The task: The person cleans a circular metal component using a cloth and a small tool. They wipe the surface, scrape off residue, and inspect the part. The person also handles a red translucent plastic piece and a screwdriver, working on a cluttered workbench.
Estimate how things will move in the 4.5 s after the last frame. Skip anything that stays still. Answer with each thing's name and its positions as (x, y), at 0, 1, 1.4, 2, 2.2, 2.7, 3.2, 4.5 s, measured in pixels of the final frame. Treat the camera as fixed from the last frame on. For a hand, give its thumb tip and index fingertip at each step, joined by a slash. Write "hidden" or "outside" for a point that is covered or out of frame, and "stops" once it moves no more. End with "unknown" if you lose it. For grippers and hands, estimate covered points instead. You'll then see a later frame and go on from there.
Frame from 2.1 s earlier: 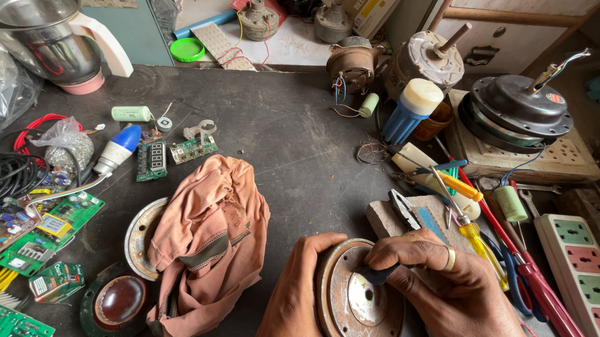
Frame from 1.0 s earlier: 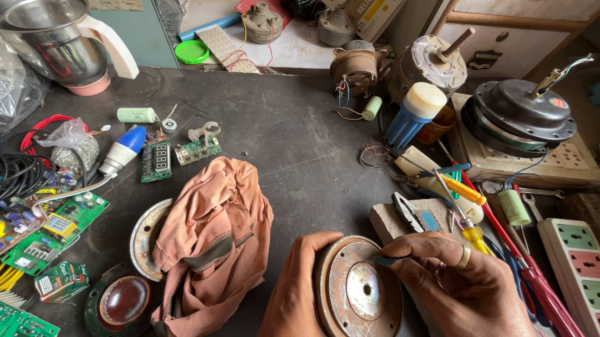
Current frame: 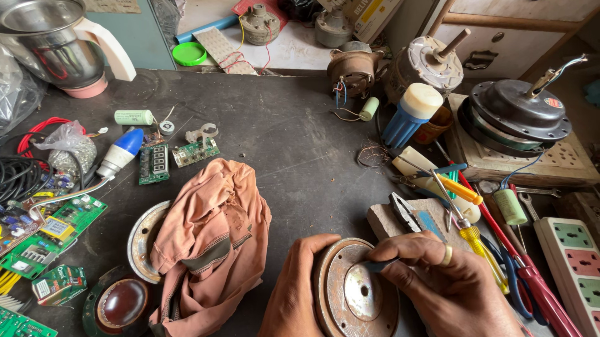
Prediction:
round rusty metal speaker magnet: (360, 290) (353, 287) (360, 295) (360, 300) (362, 305) (360, 293) (350, 295) (337, 294)
small dark piece of sandpaper: (378, 266) (380, 269) (377, 278) (368, 279) (366, 288) (400, 245) (384, 251) (359, 269)
left hand: (372, 308)/(333, 233) (365, 305)/(323, 229) (367, 314)/(333, 238) (367, 321)/(334, 242) (367, 319)/(337, 244) (367, 316)/(337, 238) (356, 334)/(334, 244) (304, 281)/(306, 241)
right hand: (389, 271)/(380, 257) (391, 280)/(383, 267) (386, 289)/(373, 274) (381, 287)/(369, 275) (377, 293)/(364, 288) (408, 259)/(402, 243) (380, 262)/(382, 247) (360, 288)/(354, 267)

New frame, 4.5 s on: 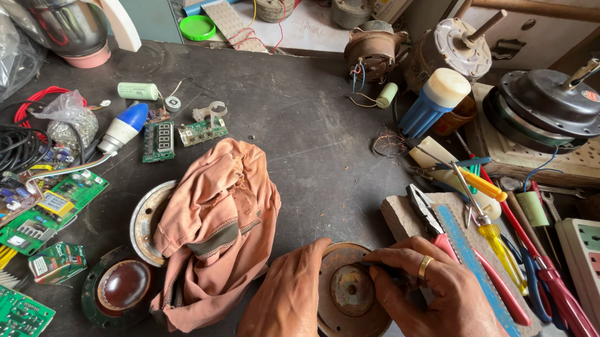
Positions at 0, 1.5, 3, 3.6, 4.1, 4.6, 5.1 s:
round rusty metal speaker magnet: (352, 290) (353, 292) (346, 273) (351, 279) (355, 280) (356, 280) (365, 283)
small dark piece of sandpaper: (377, 266) (362, 270) (406, 228) (387, 252) (384, 252) (385, 255) (376, 258)
left hand: (316, 275)/(319, 232) outside/(326, 240) outside/(308, 211) (349, 325)/(324, 234) (357, 318)/(329, 233) (357, 320)/(329, 232) (347, 334)/(343, 226)
right hand: (377, 285)/(371, 263) (370, 279)/(349, 260) (407, 247)/(397, 232) (388, 282)/(389, 262) (385, 280)/(387, 260) (386, 280)/(385, 257) (382, 271)/(369, 249)

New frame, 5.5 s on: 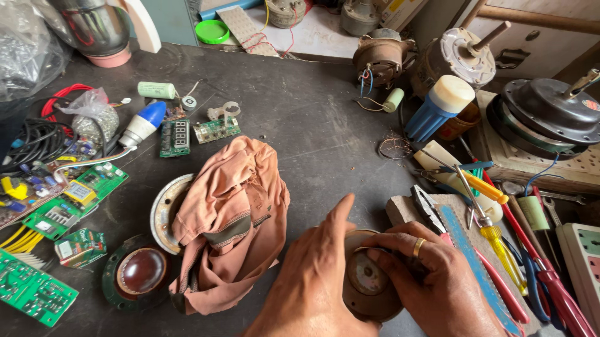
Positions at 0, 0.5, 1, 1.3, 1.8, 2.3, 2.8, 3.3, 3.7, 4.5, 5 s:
round rusty metal speaker magnet: (368, 274) (359, 269) (361, 263) (360, 262) (358, 256) (360, 257) (360, 264) (370, 268) stops
small dark piece of sandpaper: (375, 250) (374, 245) (374, 239) (373, 238) (373, 237) (375, 237) (372, 237) (416, 206) (423, 226) (396, 251) (397, 253)
left hand: (371, 314)/(339, 195) (369, 318)/(333, 186) (362, 305)/(336, 196) (360, 276)/(332, 190) (385, 286)/(337, 200) (367, 300)/(344, 192) (368, 306)/(345, 187) (373, 320)/(332, 184) (372, 330)/(329, 211) (375, 328)/(336, 216) (376, 324)/(339, 219)
right hand: (381, 263)/(370, 242) (373, 257)/(369, 241) (372, 249)/(373, 236) (372, 250)/(369, 234) (373, 249)/(375, 237) (376, 248)/(379, 241) (371, 249)/(370, 240) (415, 222)/(405, 211) (432, 235)/(432, 220) (402, 263)/(413, 265) (393, 264)/(394, 257)

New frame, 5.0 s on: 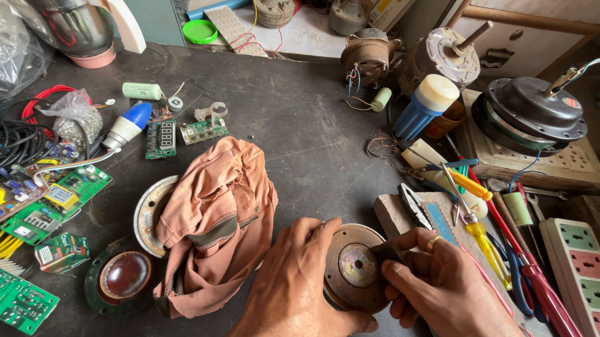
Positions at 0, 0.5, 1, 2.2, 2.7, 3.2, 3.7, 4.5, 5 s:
round rusty metal speaker magnet: (358, 268) (358, 269) (359, 270) (368, 279) (366, 286) (365, 282) (371, 280) stops
small dark piece of sandpaper: (386, 253) (385, 250) (373, 246) (385, 254) (385, 259) (389, 264) (386, 244) (400, 268) (413, 242)
left hand: (366, 325)/(328, 221) (366, 324)/(331, 221) (360, 325)/(336, 220) (387, 315)/(331, 214) (376, 329)/(352, 211) (346, 266)/(334, 216) (399, 318)/(336, 216) (401, 306)/(333, 209) (359, 269)/(332, 197)
right hand: (382, 265)/(383, 257) (379, 262)/(384, 265) (376, 257)/(370, 240) (381, 267)/(384, 259) (373, 274)/(373, 268) (383, 276)/(385, 263) (392, 265)/(393, 258) (402, 261)/(406, 277) (435, 232)/(421, 237)

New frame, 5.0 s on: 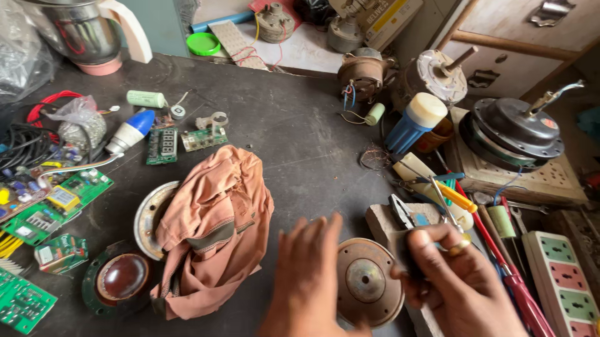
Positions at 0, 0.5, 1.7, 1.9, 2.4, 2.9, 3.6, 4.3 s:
round rusty metal speaker magnet: (366, 282) (366, 282) (366, 282) (363, 282) (377, 289) (400, 284) stops
small dark piece of sandpaper: (405, 250) (372, 268) hidden hidden hidden hidden hidden hidden
red translucent dome diaphragm with dark rim: (120, 278) (120, 278) (120, 278) (117, 261) (238, 245) (388, 243) (389, 250) (393, 247)
left hand: (353, 275)/(330, 205) (363, 258)/(360, 264) (143, 320)/(116, 214) (116, 290)/(101, 224) (222, 254)/(225, 203) (363, 265)/(362, 240) (363, 265)/(371, 248) (379, 272)/(375, 256)
right hand: (425, 241)/(412, 246) (391, 260)/(375, 265) (367, 281)/(379, 215) (357, 287)/(376, 216) (371, 265)/(370, 245) (394, 244)/(410, 239) (390, 263)/(390, 256) (396, 259)/(403, 247)

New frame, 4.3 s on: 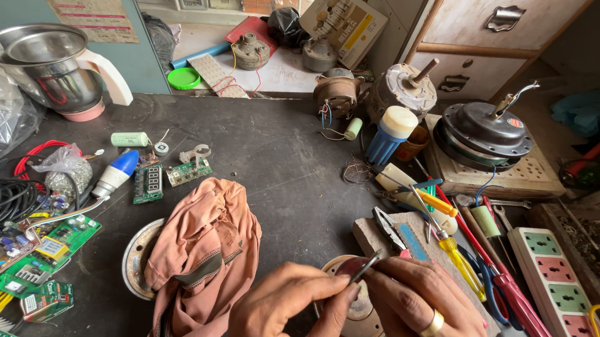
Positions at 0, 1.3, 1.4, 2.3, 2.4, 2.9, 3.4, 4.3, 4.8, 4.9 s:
red translucent dome diaphragm with dark rim: (359, 271) (343, 269) (342, 267) (339, 279) (339, 280) (334, 275) (332, 277) (346, 273) (346, 270) (356, 262)
left hand: (353, 295)/(347, 279) (331, 266)/(315, 260) (327, 262)/(318, 262) (299, 250)/(303, 275) (306, 257)/(301, 245) (311, 247)/(315, 262) (300, 247)/(314, 267) (362, 316)/(318, 224) (376, 324)/(309, 219) (338, 277)/(268, 200)
right hand: (370, 279)/(372, 268) (360, 277)/(362, 257) (369, 264)/(377, 246) (367, 261)/(356, 268) (366, 262)/(353, 267) (370, 267)/(364, 234) (345, 308)/(345, 288) (383, 268)/(359, 256) (386, 266)/(363, 261) (395, 255)/(367, 246)

